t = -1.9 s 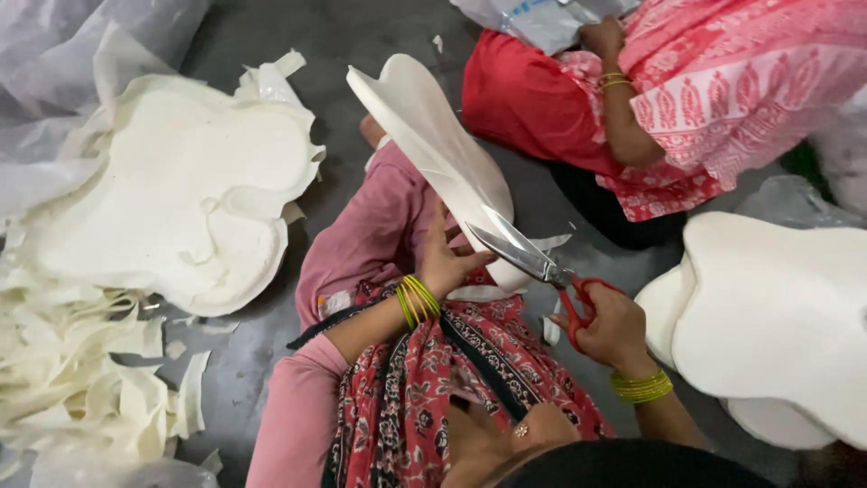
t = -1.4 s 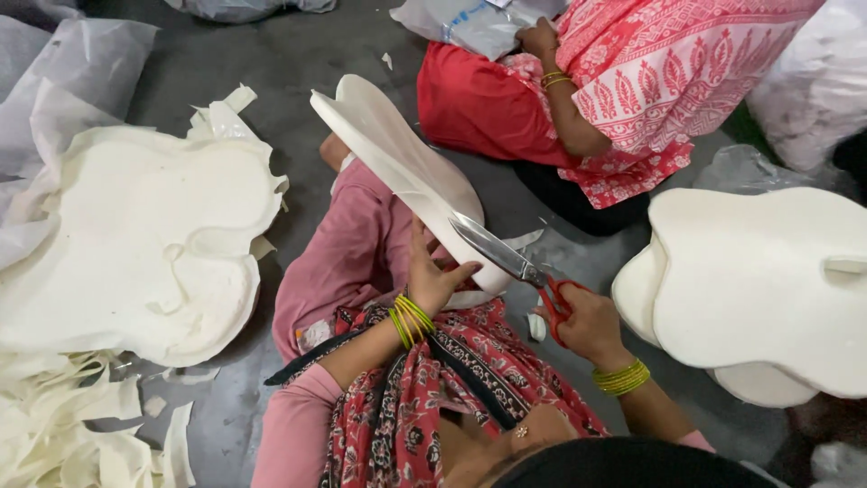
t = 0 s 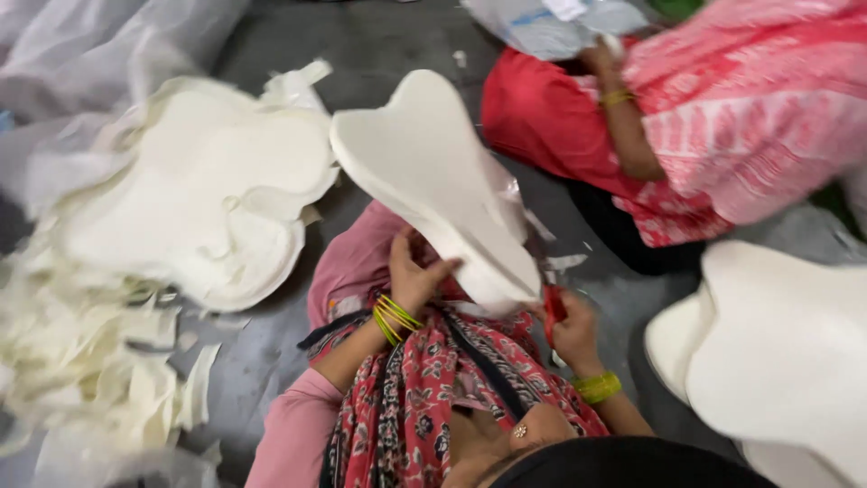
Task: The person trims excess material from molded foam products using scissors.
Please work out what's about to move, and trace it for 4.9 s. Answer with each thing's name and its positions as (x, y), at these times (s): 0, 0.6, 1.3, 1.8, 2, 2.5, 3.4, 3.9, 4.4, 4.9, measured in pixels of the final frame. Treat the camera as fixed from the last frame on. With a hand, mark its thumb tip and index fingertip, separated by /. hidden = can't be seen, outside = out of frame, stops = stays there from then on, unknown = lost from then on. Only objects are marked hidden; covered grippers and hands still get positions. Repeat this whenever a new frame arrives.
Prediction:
red-handled scissors: (546, 278) (507, 265) (504, 259) (463, 204) (459, 216) (503, 246) (528, 259) (531, 259) (550, 251) (542, 249)
white foam seat cushion with open notch: (436, 183) (409, 200) (405, 195) (412, 181) (436, 190) (413, 169) (427, 154) (418, 158) (422, 171) (424, 163)
left hand: (459, 261)/(418, 216) (357, 260)/(356, 251) (360, 285)/(362, 283) (408, 243)/(344, 195) (405, 231)/(322, 188) (441, 241)/(367, 180) (488, 258)/(439, 191) (489, 265)/(444, 201) (408, 222)/(327, 176) (374, 226)/(306, 186)
right hand: (533, 306)/(548, 293) (503, 304)/(512, 303) (498, 298)/(502, 294) (461, 249)/(465, 253) (464, 270)/(468, 265) (498, 284)/(527, 254) (520, 300)/(553, 287) (524, 296)/(552, 291) (551, 287)/(544, 294) (541, 288)/(533, 293)

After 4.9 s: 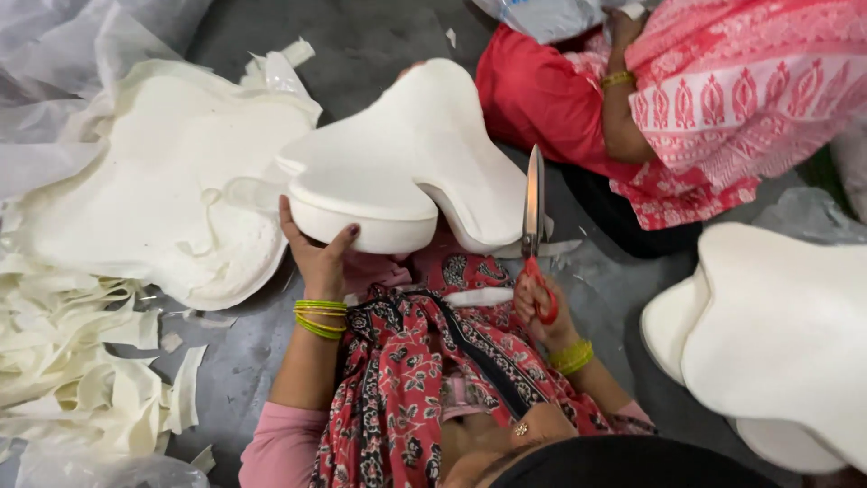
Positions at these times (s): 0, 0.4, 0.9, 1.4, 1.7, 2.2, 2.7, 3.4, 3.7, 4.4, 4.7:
red-handled scissors: (531, 241) (535, 243) (549, 264) (547, 303) (545, 288) (536, 280) (540, 278) hidden hidden hidden hidden
white foam seat cushion with open notch: (404, 163) (398, 170) (397, 178) (389, 152) (406, 161) (387, 176) (392, 176) (399, 183) (398, 183) (403, 188) (406, 186)
left hand: (357, 231)/(283, 195) (304, 243)/(286, 221) (300, 192)/(318, 193) (337, 203)/(343, 162) (362, 214)/(361, 176) (347, 232)/(342, 193) (341, 228)/(336, 200) (354, 250)/(340, 208) (354, 249)/(339, 206) (351, 254)/(339, 215) (355, 253)/(342, 213)
right hand: (532, 281)/(525, 286) (536, 278)/(535, 294) (533, 296)/(536, 298) (542, 340)/(553, 337) (546, 317)/(557, 315) (530, 298)/(538, 298) (548, 304)/(553, 309) (425, 205)/(442, 166) (439, 206)/(457, 171) (441, 225)/(458, 189) (449, 195)/(471, 169)

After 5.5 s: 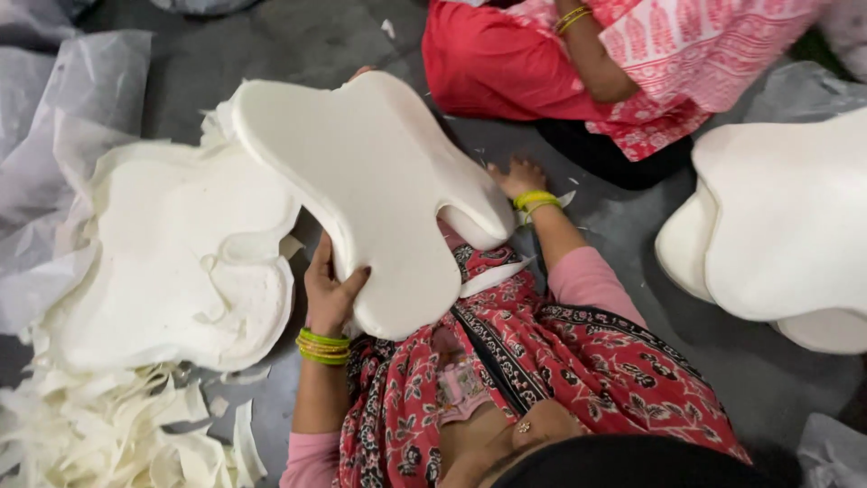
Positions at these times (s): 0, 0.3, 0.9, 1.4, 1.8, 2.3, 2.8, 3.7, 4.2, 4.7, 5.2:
red-handled scissors: hidden hidden (592, 290) (592, 290) (567, 274) (553, 300) (586, 268) (606, 326) (619, 359) (510, 293) (392, 241)
white foam seat cushion with open notch: (373, 192) (373, 176) outside (770, 312) stops
tapered white foam strip: (493, 278) (493, 278) (493, 278) (493, 278) (436, 243) hidden hidden hidden hidden hidden hidden
thin curled foam strip: hidden hidden hidden (370, 151) (370, 151) (370, 151) (370, 151) (370, 151) (364, 218) hidden hidden
left hand: (366, 270)/(335, 228) (371, 317)/(355, 285) (573, 235)/(604, 93) (465, 270)/(459, 245) (398, 253)/(403, 255) (127, 444)/(77, 450) (342, 299)/(331, 261) (418, 325)/(389, 275) (338, 222)/(339, 229) (26, 433)/(42, 446) (258, 326)/(226, 313)
right hand: (489, 168)/(518, 153) (512, 163)/(487, 182) (859, 264)/(851, 233) (627, 294)/(655, 291) (552, 299)/(567, 297) (521, 279)/(528, 283) (561, 281)/(572, 275) (596, 301)/(601, 309) (599, 317)/(600, 316) (514, 286)/(523, 276) (431, 249)/(443, 243)

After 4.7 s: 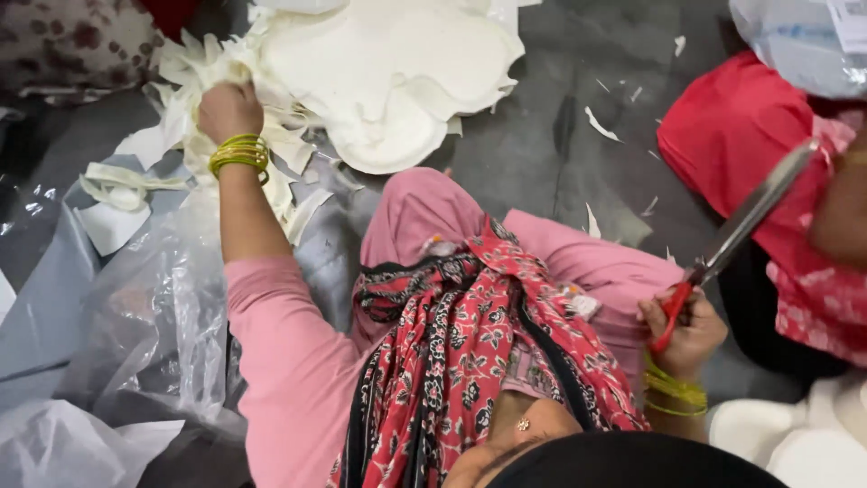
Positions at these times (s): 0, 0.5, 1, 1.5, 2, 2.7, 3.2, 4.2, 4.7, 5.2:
red-handled scissors: (711, 264) (591, 174) (597, 176) (604, 177) (608, 180) (609, 190) (633, 202) (575, 205) (565, 202) (573, 182)
white foam seat cushion with ragged edges: (393, 68) (393, 68) (393, 68) (406, 67) (405, 79) (414, 60) outside (525, 84) (526, 78) (521, 66)
left hand: (246, 80)/(243, 98) (402, 163)/(392, 134) (229, 168)/(229, 166) (373, 139)/(368, 150) (379, 160)/(371, 154) (382, 92)/(382, 91) outside (522, 161)/(517, 169) (523, 162)/(518, 163) (515, 124)/(516, 116)
right hand: (645, 299)/(661, 299) (582, 224)/(594, 229) (585, 225)/(594, 228) (589, 221)/(597, 226) (591, 221)/(600, 228) (590, 225)/(597, 234) (602, 229)/(607, 238) (578, 255)/(567, 265) (574, 258)/(558, 270) (573, 228)/(561, 237)

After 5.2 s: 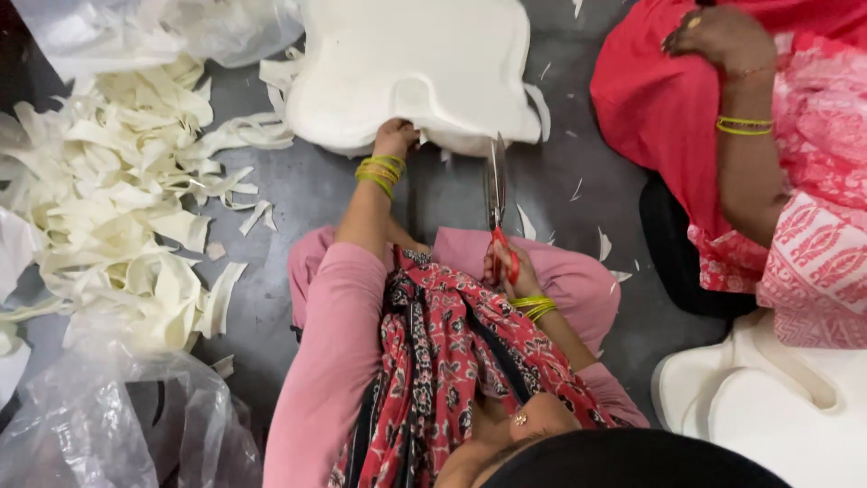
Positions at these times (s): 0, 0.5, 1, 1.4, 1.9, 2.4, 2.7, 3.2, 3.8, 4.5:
red-handled scissors: (497, 217) (485, 181) (509, 279) (485, 279) (475, 236) (467, 231) (472, 229) (467, 213) (468, 206) (463, 233)
white foam seat cushion with ragged edges: (413, 68) (408, 87) (420, 111) (437, 107) (439, 102) (438, 107) (447, 101) (440, 106) (439, 103) (431, 98)
small white square sheet: hidden (438, 190) (560, 214) stops
left hand: (420, 133)/(419, 123) (424, 192)/(425, 184) (441, 187)/(449, 185) (444, 176)/(446, 183) (445, 173)/(446, 182) (444, 176)/(444, 186) (440, 173)/(441, 182) (442, 179)/(444, 182) (441, 178)/(444, 184) (437, 172)/(441, 191)
right hand: (500, 241)/(490, 250) (481, 225)/(485, 223) (515, 307)/(506, 320) (500, 300)/(490, 315) (479, 256)/(474, 272) (467, 253)/(465, 269) (459, 253)/(465, 268) (464, 233)/(467, 249) (463, 221)/(473, 237) (464, 244)/(461, 263)

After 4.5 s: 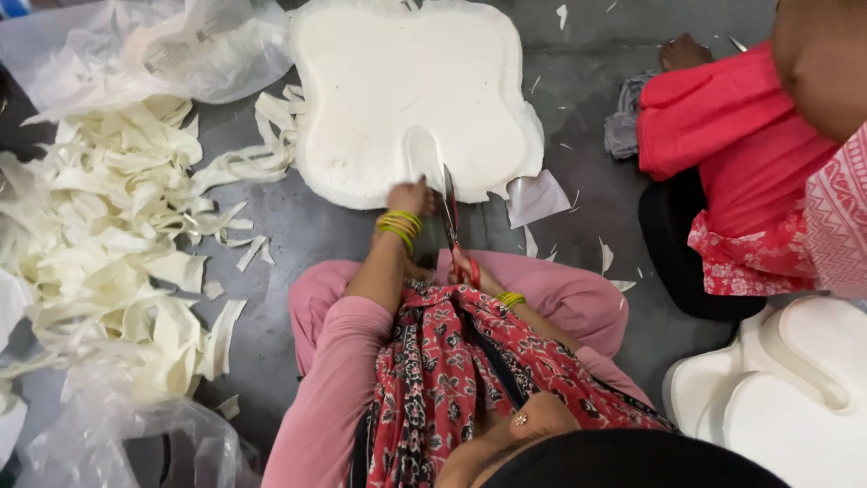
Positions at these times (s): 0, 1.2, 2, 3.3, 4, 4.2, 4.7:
red-handled scissors: (452, 233) (433, 207) (430, 208) (520, 198) (505, 207) (495, 204) (462, 234)
white foam seat cushion with ragged edges: (413, 102) (422, 98) (425, 100) (419, 105) (417, 104) (411, 99) (386, 124)
left hand: (425, 175)/(431, 193) (350, 159)/(351, 164) (353, 163)/(351, 170) (434, 160)/(405, 162) (420, 139)/(418, 143) (418, 133)/(413, 141) (389, 152)/(376, 141)
right hand: (454, 243)/(454, 263) (426, 235)/(435, 245) (418, 232)/(428, 244) (512, 234)/(518, 241) (501, 238)/(509, 246) (496, 238)/(504, 248) (479, 263)/(479, 274)

